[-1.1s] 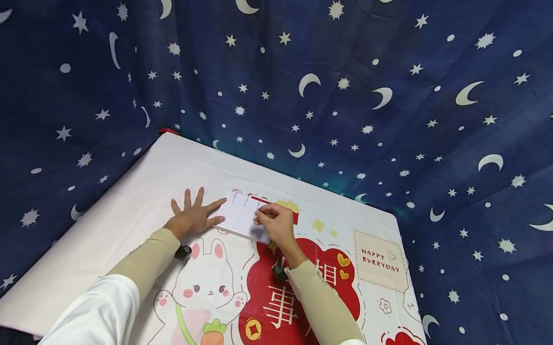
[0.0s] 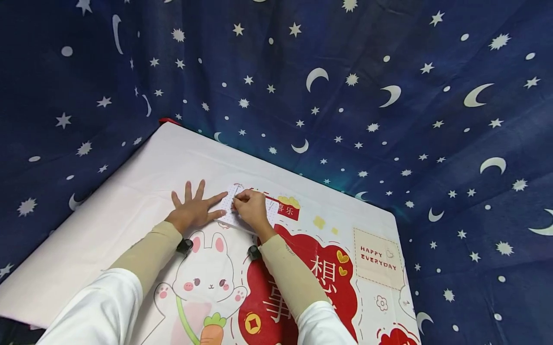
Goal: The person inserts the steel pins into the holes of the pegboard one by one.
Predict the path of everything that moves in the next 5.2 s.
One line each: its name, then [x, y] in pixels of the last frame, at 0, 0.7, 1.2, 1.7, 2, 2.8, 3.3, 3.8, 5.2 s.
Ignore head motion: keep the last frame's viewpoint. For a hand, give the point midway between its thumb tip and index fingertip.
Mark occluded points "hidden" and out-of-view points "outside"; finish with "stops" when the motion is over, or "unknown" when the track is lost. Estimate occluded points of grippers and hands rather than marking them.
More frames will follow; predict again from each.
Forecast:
thin steel pin: hidden hidden hidden hidden hidden hidden [292, 240] [288, 239] [271, 214]
right hand: [234, 200] [234, 199] [233, 201] [232, 204] [232, 204] [271, 215] [292, 238] [289, 239] [272, 211]

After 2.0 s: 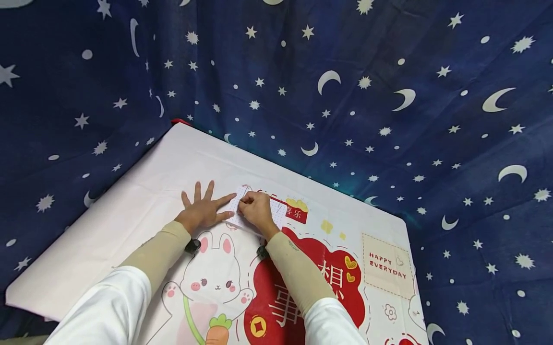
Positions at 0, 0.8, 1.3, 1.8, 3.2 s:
thin steel pin: hidden hidden [300, 243] [295, 242] [279, 216]
right hand: [241, 205] [280, 217] [300, 242] [297, 242] [280, 214]

